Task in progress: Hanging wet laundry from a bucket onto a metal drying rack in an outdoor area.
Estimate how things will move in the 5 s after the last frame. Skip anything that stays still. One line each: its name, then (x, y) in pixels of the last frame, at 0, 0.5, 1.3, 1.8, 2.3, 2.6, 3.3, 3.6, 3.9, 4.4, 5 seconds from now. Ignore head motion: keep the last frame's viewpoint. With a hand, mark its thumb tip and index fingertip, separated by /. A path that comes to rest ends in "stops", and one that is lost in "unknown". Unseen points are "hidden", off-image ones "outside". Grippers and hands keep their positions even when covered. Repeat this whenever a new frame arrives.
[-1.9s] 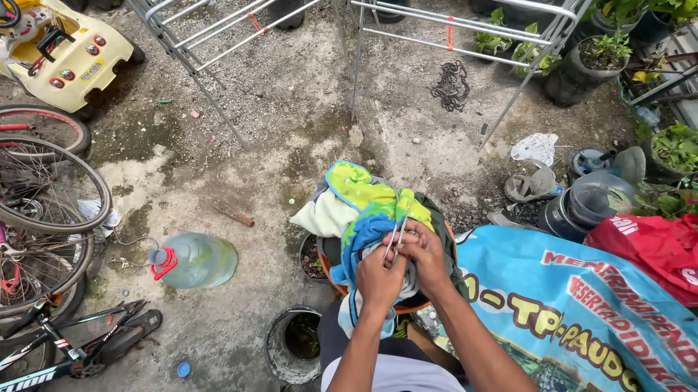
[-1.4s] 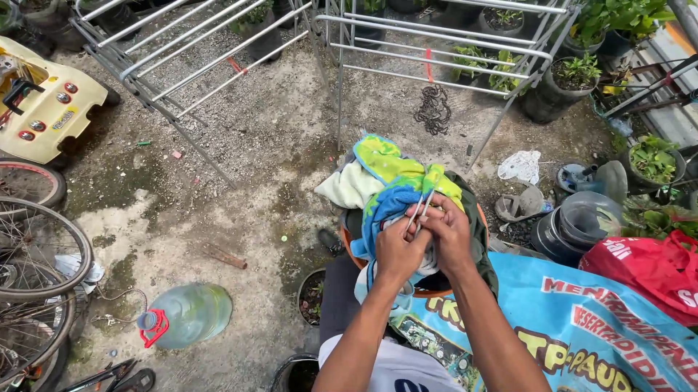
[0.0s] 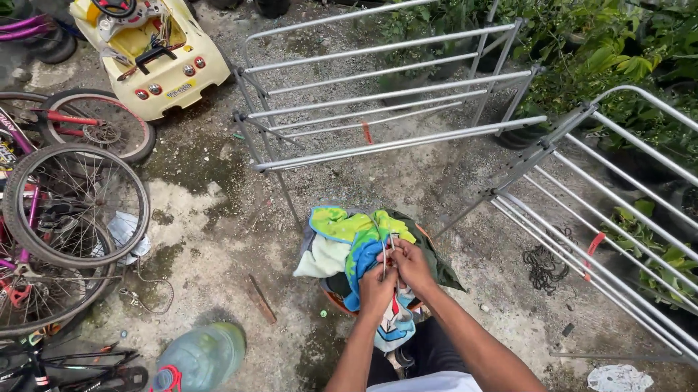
orange laundry bucket with wire handles: (373, 270) (364, 256) (345, 246) stops
blue and green Doraemon towel: (365, 253) (358, 253) (340, 245) (340, 246) (337, 245) (337, 245) (333, 245) (337, 246) (341, 245) (337, 242) (324, 236)
dark green jacket: (431, 256) (392, 219) (349, 213) stops
left hand: (395, 266)/(397, 279) (354, 259)/(359, 266) (321, 254)/(331, 258) (314, 260)/(324, 263) (303, 271)/(297, 267) (305, 267)/(291, 263) (312, 265)/(312, 262) (327, 249)/(314, 245) (336, 252)/(331, 245) (328, 251)/(325, 244) (275, 246)/(292, 235)
right hand: (391, 254)/(383, 243) (383, 228)/(372, 225) (367, 215)/(360, 215) (363, 217)/(358, 217) (379, 227)/(380, 218) (369, 220)/(373, 217) (330, 245)/(341, 230) (334, 237)/(344, 226) (340, 237)/(345, 232) (345, 227)/(341, 224) (343, 216)/(337, 212)

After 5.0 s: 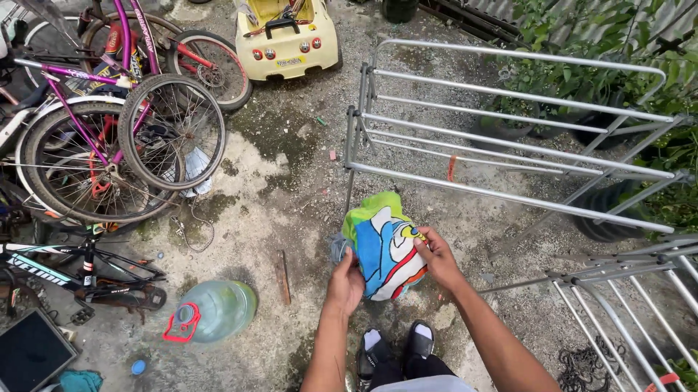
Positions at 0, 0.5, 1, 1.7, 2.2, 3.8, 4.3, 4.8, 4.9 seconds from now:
blue and green Doraemon towel: (384, 248) (383, 234) (420, 176) (533, 6) (477, 20) outside (472, 99) stops
left hand: (350, 245)/(367, 240) (373, 214)/(363, 191) (423, 135)/(414, 97) outside outside outside (386, 21)/(392, 10) (376, 43)/(373, 21) (375, 53)/(367, 31)
right hand: (417, 240)/(411, 234) (424, 203)/(419, 197) (513, 108)/(472, 99) outside outside unknown

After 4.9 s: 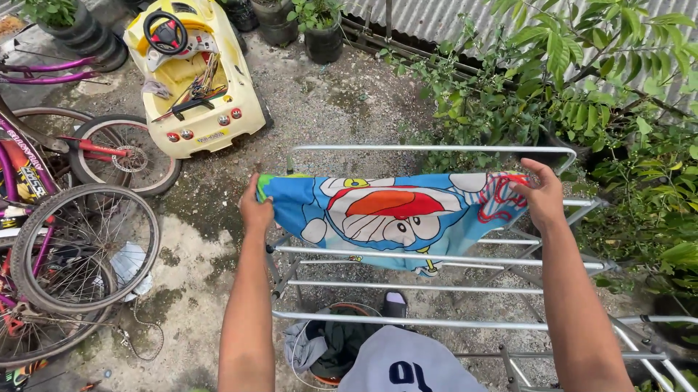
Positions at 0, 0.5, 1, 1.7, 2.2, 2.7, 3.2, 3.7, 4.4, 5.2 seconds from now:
blue and green Doraemon towel: (393, 216) (384, 226) (369, 222) (391, 220) (389, 234) (384, 233) (385, 233) (382, 196) (370, 236) (391, 229)
left hand: (271, 198)/(257, 176) (288, 219)/(264, 218) (234, 181)/(231, 181) (242, 191)/(242, 183) (272, 188)/(254, 169) (291, 218)/(261, 224) (268, 210)/(270, 212) (225, 156)/(209, 163) (271, 233)/(262, 222) (258, 194)/(256, 194)
right hand: (509, 188)/(523, 164) (514, 201)/(536, 212) (476, 215)/(478, 218) (519, 194)/(518, 184) (505, 223)/(508, 221) (490, 228)/(488, 214) (494, 214)/(504, 190) (529, 207)/(534, 193) (485, 241)/(488, 237) (566, 212)/(564, 219)

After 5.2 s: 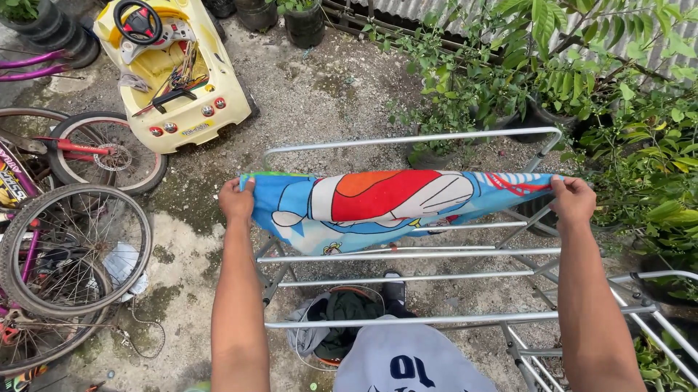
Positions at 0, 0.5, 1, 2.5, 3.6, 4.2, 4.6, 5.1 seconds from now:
blue and green Doraemon towel: (387, 205) (389, 209) (384, 210) (387, 205) (391, 202) (395, 198) (393, 198) (390, 185)
left hand: (250, 179)/(248, 179) (281, 234)/(274, 228) (282, 215)/(276, 217) (327, 233)/(313, 230) (330, 228)/(318, 226) (260, 198)/(259, 204) (267, 196)/(260, 192) (265, 193)/(265, 191)
right hand: (557, 176)/(556, 184) (520, 194)/(533, 195) (526, 199)/(528, 202) (466, 222)/(463, 219) (470, 221)/(468, 218) (533, 182)/(530, 189) (531, 181)/(532, 183) (531, 180)/(530, 179)

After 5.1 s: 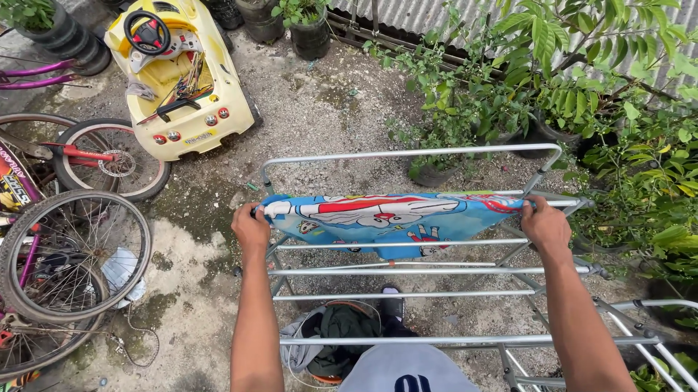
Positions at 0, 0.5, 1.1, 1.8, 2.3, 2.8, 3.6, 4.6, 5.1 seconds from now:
metal drying rack: (423, 264) (420, 254) (401, 245) (399, 244) (397, 243) (404, 240) (412, 217) stops
left hand: (258, 208)/(257, 206) (257, 187)/(257, 185) (253, 165)/(253, 164) (256, 162)/(251, 153) (253, 166)/(256, 155) (263, 183)/(253, 156) (250, 293)/(251, 281) outside/(301, 387) (325, 366)/(323, 357)
right hand: (527, 203)/(526, 202) (527, 203)/(528, 202) (508, 201)/(512, 202) (521, 206)/(522, 195) (538, 203)/(538, 199) (531, 201)/(532, 191) (452, 277)/(452, 263) (372, 375)/(372, 362) (358, 353)/(356, 344)

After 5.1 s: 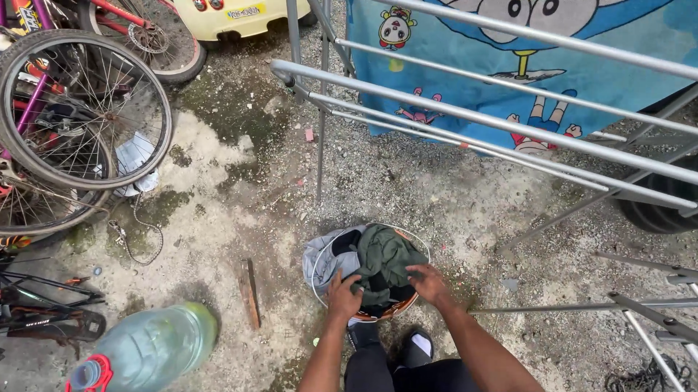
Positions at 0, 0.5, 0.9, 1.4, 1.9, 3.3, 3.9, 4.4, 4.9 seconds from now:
dark green jacket: (384, 261) (378, 262) (379, 265) (360, 266) (348, 277) (347, 80) (322, 37) outside hidden
left hand: (361, 287)/(359, 277) (360, 288)/(353, 271) (362, 288)/(356, 266) (345, 286)/(327, 259) (307, 292)/(273, 221) unknown
right hand: (407, 279)/(405, 268) (402, 270)/(395, 265) (390, 272)/(381, 267) (396, 273)/(382, 266) (384, 261)/(365, 256) unknown

